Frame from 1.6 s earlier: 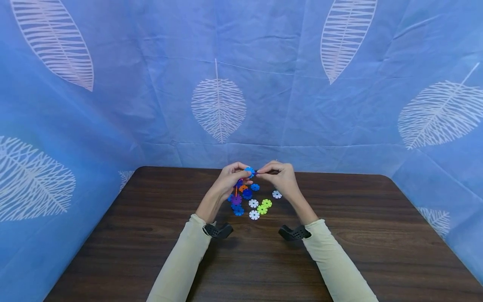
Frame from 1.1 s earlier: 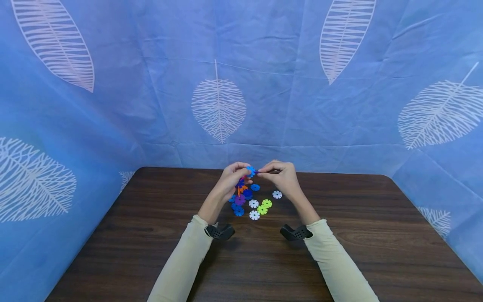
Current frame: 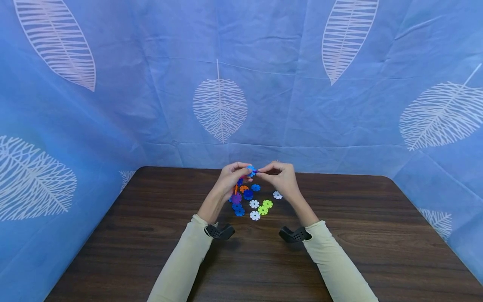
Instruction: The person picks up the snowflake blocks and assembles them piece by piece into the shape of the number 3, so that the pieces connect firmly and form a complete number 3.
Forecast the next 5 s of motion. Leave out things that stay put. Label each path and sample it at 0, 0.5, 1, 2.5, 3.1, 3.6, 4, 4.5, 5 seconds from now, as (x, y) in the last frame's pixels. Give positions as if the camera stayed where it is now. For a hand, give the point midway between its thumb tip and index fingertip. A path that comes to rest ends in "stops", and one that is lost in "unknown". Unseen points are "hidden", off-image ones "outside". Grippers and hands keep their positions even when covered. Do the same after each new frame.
brown snowflake block: hidden hidden hidden hidden (295, 204) (277, 183) (264, 174) (261, 174) (260, 174)
right hand: (263, 172) (263, 172) (261, 173) (305, 207) (301, 204) (283, 183) (273, 174) (270, 172) (268, 172)

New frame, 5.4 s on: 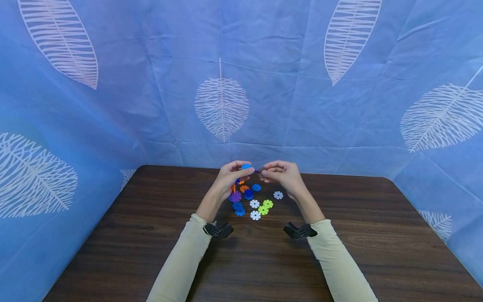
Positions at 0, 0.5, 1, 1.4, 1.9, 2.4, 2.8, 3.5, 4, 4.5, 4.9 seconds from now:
right hand: (268, 170) (269, 168) (270, 170) (270, 171) (271, 165) (271, 168) (267, 170) (268, 173) (271, 190) (269, 206) (268, 210)

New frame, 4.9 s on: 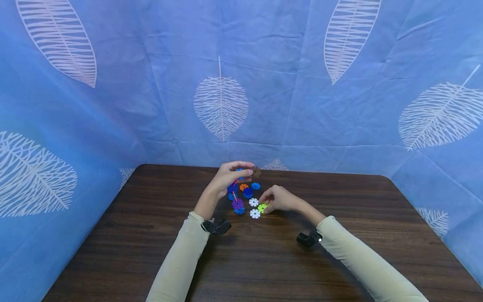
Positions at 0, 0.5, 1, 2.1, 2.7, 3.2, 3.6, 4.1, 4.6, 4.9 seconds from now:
lime green snowflake block: (263, 208) (264, 208) (264, 201) (260, 169) (259, 169) (257, 171) stops
right hand: (267, 208) (268, 209) (268, 199) (267, 169) (267, 171) (264, 172) stops

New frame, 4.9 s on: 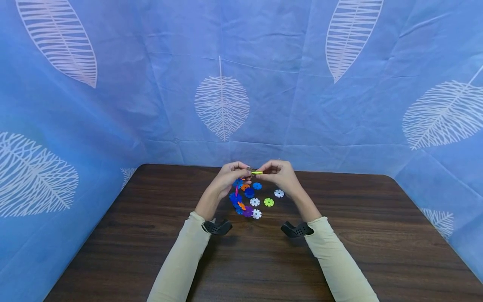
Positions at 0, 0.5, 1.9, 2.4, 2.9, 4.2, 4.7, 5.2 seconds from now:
lime green snowflake block: (269, 202) (269, 202) (268, 202) (266, 186) (266, 176) (264, 179) stops
right hand: (263, 174) (265, 181) (273, 204) (271, 184) (272, 175) (269, 177) stops

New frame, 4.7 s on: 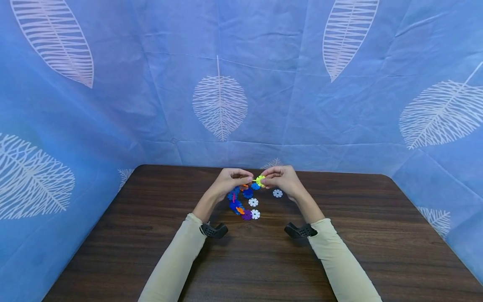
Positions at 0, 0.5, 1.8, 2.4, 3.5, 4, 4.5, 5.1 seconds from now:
lime green snowflake block: (254, 180) hidden hidden hidden hidden hidden (241, 183) (242, 186)
lime green snowflake block: (260, 180) (259, 181) (252, 178) (252, 179) (250, 177) (249, 175) (248, 177) (249, 180)
white snowflake block: (255, 214) (255, 214) (255, 214) (254, 212) (261, 188) (260, 178) (256, 177) (256, 180)
right hand: (267, 178) (266, 177) (261, 206) (258, 213) (266, 187) (265, 177) (262, 177) (261, 180)

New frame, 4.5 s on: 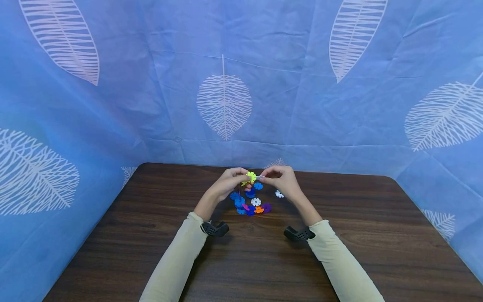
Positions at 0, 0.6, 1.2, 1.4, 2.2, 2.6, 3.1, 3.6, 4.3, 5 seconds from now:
white snowflake block: (279, 194) (279, 194) (279, 194) (279, 194) (279, 194) (279, 194) (279, 193) (279, 193) (267, 179) (265, 180)
right hand: (266, 177) (265, 180) (265, 180) (264, 181) (270, 182) (281, 188) (283, 192) (283, 192) (273, 176) (271, 177)

